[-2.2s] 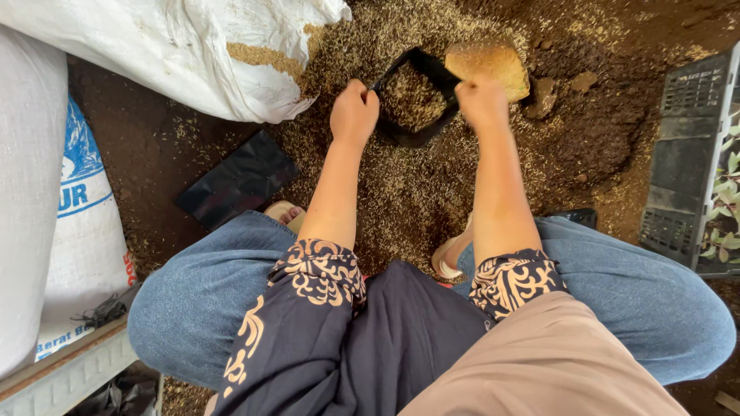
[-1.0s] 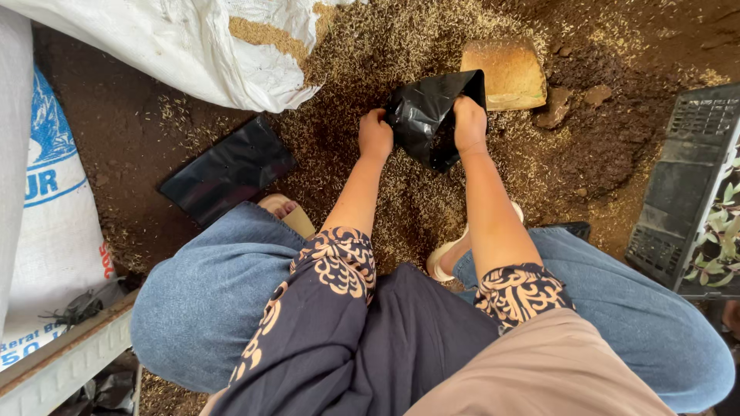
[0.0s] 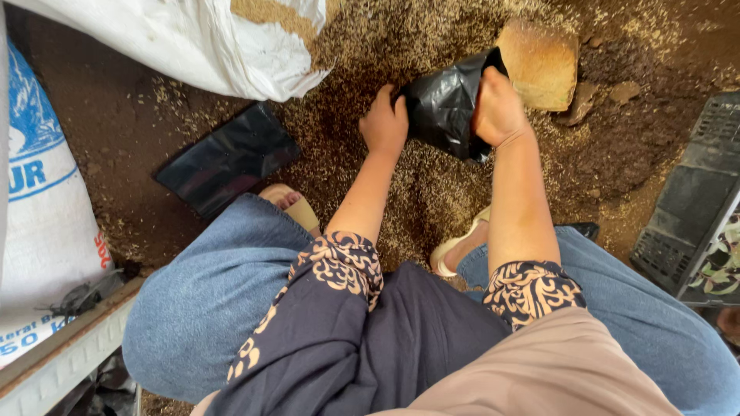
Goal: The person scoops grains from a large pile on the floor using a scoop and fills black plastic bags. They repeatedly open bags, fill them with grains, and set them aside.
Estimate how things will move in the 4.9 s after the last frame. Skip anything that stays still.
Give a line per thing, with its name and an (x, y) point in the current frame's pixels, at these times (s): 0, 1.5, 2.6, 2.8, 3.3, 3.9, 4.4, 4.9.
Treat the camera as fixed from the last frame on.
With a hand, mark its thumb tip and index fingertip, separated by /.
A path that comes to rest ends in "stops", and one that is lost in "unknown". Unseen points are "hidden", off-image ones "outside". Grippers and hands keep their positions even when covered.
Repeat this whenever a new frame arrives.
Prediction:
black plastic planting bag: (451, 106) (446, 94) (462, 94) (444, 93) (436, 105) (466, 85) (452, 98) (448, 117)
left hand: (406, 106)/(395, 93) (415, 120)/(413, 118) (424, 107)/(418, 99) (417, 104)/(409, 82) (414, 82)/(415, 73) (423, 72)/(422, 58) (438, 46)/(438, 44) (462, 126)/(457, 125)
right hand: (480, 75)/(459, 79) (442, 126)/(431, 117) (491, 72)/(493, 67) (462, 70)/(472, 62) (456, 105)/(441, 87) (373, 51)/(374, 11) (467, 111)/(471, 88) (450, 149)/(457, 135)

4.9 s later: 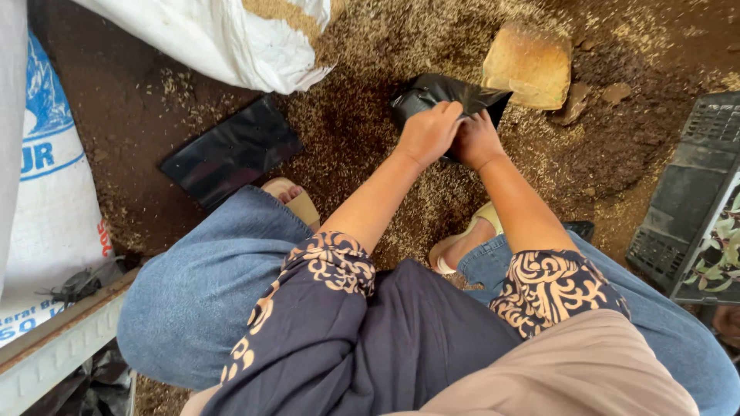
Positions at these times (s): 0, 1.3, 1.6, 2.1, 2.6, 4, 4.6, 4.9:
black plastic planting bag: (445, 110) (446, 112) (443, 106) (457, 107) (449, 100) (427, 90) (452, 93) (451, 89)
left hand: (459, 117)/(454, 115) (394, 98)/(407, 65) (391, 100)/(402, 72) (442, 86)/(428, 60) (422, 71)/(418, 68) (398, 59)/(394, 58) (409, 78)/(407, 52) (439, 42)/(434, 43)
right hand: (448, 142)/(454, 129) (431, 127)/(435, 104) (431, 115)/(429, 91) (449, 106)/(442, 103) (414, 121)/(412, 109) (462, 83)/(473, 78) (515, 78)/(508, 71) (542, 79)/(541, 106)

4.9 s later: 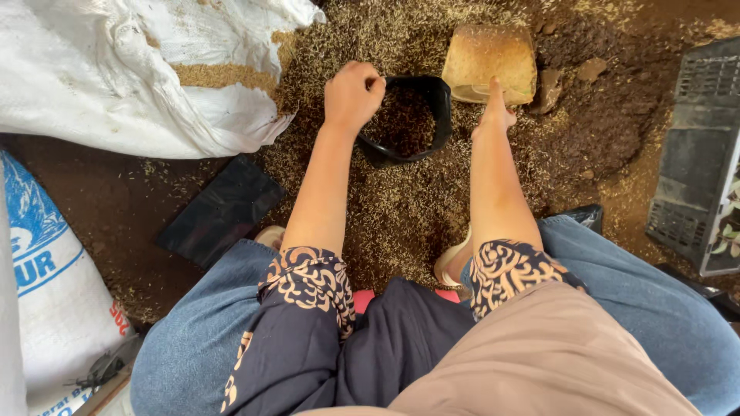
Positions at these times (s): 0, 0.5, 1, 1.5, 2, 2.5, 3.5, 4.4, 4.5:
black plastic planting bag: (405, 119) (399, 121) (399, 121) (399, 121) (388, 128) (394, 122) (397, 113) (389, 110) (388, 108)
yellow plastic scoop: (490, 66) (489, 20) (432, 35) (445, 38) (437, 52) (407, 59) (474, 58) stops
left hand: (377, 82)/(374, 83) (337, 77)/(288, 80) (370, 40)/(342, 41) (346, 10)/(349, 4) (364, 132)/(347, 141) (355, 123)/(349, 143) (357, 140)/(353, 147) (394, 141)/(391, 145) (390, 139)/(388, 143)
right hand: (500, 81)/(508, 106) (506, 33)/outside (444, 44)/(460, 5) (466, 29)/(478, 12) (467, 47)/outside (446, 55)/(448, 20) (437, 112)/(444, 117) (407, 146)/(402, 127) (404, 135)/(401, 115)

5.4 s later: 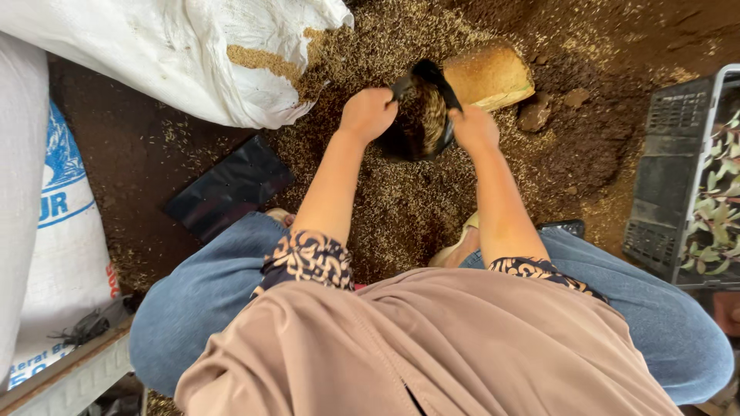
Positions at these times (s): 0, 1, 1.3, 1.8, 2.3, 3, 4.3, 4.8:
black plastic planting bag: (420, 112) (426, 116) (435, 126) (440, 127) (440, 115) (435, 131) (560, 307) (584, 289)
left hand: (392, 110)/(388, 117) (403, 96)/(393, 82) (436, 135)/(437, 138) (443, 149)/(444, 147) (410, 86)/(408, 87) (414, 97)/(412, 92) (470, 171)/(463, 167) (483, 169)/(476, 162)
right hand: (450, 116)/(456, 124) (435, 111)/(429, 105) (435, 151)/(434, 132) (435, 158)/(437, 133) (416, 136)/(405, 121) (451, 148)/(455, 171) (595, 323)/(583, 319) (565, 290)/(549, 291)

